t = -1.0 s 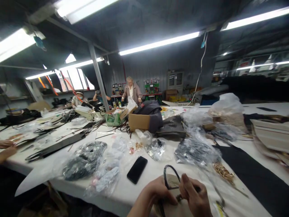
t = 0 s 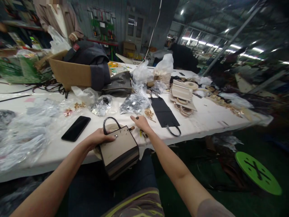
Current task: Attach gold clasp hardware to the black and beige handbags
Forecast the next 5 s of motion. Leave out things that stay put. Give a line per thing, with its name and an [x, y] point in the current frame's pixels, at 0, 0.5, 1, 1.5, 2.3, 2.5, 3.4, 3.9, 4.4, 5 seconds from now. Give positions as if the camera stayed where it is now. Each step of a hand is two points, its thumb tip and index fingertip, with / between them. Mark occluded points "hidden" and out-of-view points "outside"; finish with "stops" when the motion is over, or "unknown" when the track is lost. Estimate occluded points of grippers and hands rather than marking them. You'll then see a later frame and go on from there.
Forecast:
beige and black handbag: [119, 151] [118, 151] [114, 154] [113, 153] [117, 153] [117, 151] [118, 151] [117, 154] [115, 152] [116, 151]
dark metal pliers: [141, 124] [144, 127] [117, 132] [114, 135] [138, 123] [140, 121] stops
left hand: [117, 140]/[116, 136] [114, 142]/[116, 137] [112, 141]/[114, 137] [111, 143]/[111, 138] [113, 141]/[116, 138] [112, 140]/[117, 137] [105, 144]/[109, 139] [103, 153]/[107, 149] [102, 144]/[100, 143] [98, 142]/[100, 140]
right hand: [131, 117]/[136, 123] [137, 113]/[140, 121] [113, 120]/[117, 133] [110, 121]/[115, 133] [129, 119]/[130, 119] [123, 133]/[128, 134] [125, 134]/[130, 135] [125, 139]/[129, 140] [120, 132]/[127, 133] [121, 133]/[123, 130]

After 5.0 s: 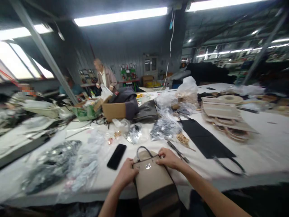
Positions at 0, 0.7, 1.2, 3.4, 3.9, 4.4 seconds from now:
beige and black handbag: [154, 184] [151, 177] [153, 187] [153, 163] [151, 164] [150, 167]
left hand: [136, 170]/[137, 167] [137, 170]/[135, 160] [139, 167]/[139, 164] unknown
right hand: [156, 161]/[158, 158] [156, 160]/[153, 156] [157, 160]/[153, 156] [160, 159]/[155, 151] stops

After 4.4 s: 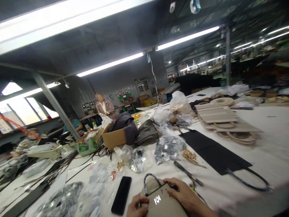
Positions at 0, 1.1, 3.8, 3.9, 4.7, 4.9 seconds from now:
beige and black handbag: [163, 205] [165, 209] [166, 202] outside [166, 213] [164, 212]
left hand: [147, 207]/[148, 201] [148, 207]/[149, 202] [156, 192]/[152, 192] [150, 208]/[149, 205] [149, 211]/[150, 204] [147, 211]/[149, 203]

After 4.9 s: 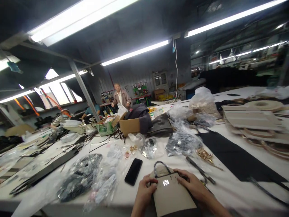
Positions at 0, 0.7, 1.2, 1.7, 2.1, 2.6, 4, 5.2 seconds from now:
beige and black handbag: [172, 195] [177, 212] [177, 210] [177, 210] [173, 206] [175, 205] [174, 202] [175, 207]
left hand: [157, 190]/[159, 185] [158, 186]/[159, 183] [158, 186]/[155, 181] [159, 184]/[155, 181] [157, 186]/[153, 180] [158, 185]/[153, 180] [157, 183]/[152, 180] [157, 186]/[154, 182]
right hand: [179, 179]/[174, 172] [179, 179]/[175, 172] [179, 179]/[175, 172] [180, 178]/[175, 170] [179, 179]/[177, 169] [180, 178]/[178, 169] [181, 151]/[179, 152] [180, 150]/[180, 152]

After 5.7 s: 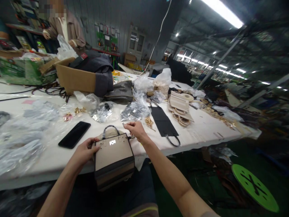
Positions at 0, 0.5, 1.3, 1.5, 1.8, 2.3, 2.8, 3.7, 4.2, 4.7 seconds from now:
beige and black handbag: [114, 160] [114, 164] [111, 166] [111, 167] [110, 167] [110, 167] [110, 167] [110, 168] [110, 169] [111, 166]
small metal clasp plate: [124, 125] [113, 142] [102, 145] [99, 145] [95, 146] [95, 146] [96, 145] [95, 146] [97, 148] [100, 146]
left hand: [102, 146]/[99, 142] [101, 147]/[99, 143] [101, 148]/[99, 143] [101, 150]/[99, 143] [99, 152]/[101, 143] [98, 150]/[100, 143] [99, 149]/[99, 143] stops
right hand: [124, 126]/[124, 128] [113, 142]/[112, 145] [97, 149]/[99, 147] [99, 148]/[98, 147] [98, 148]/[99, 147] [98, 149]/[99, 147] [98, 148]/[98, 147] [99, 145]/[95, 145] [98, 150]/[97, 149] [105, 148]/[105, 148]

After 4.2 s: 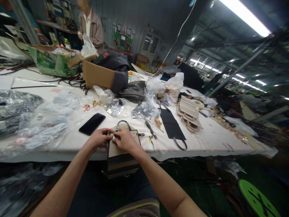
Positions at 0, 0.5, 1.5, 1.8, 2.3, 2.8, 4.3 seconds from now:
beige and black handbag: [123, 157] [124, 155] [124, 157] [124, 157] [125, 155] [123, 149] [131, 151]
small metal clasp plate: [121, 143] [121, 143] hidden hidden hidden hidden [130, 133]
left hand: [115, 137]/[114, 133] [117, 136]/[114, 133] [119, 136]/[115, 133] [119, 137]/[115, 133] [117, 137]/[114, 134] [112, 139]/[113, 135] [130, 136]/[132, 130]
right hand: [113, 138]/[112, 137] [120, 138]/[120, 137] [123, 141]/[119, 136] [117, 136]/[116, 133] [115, 138]/[114, 138] [117, 136]/[112, 135] [137, 136]/[133, 135]

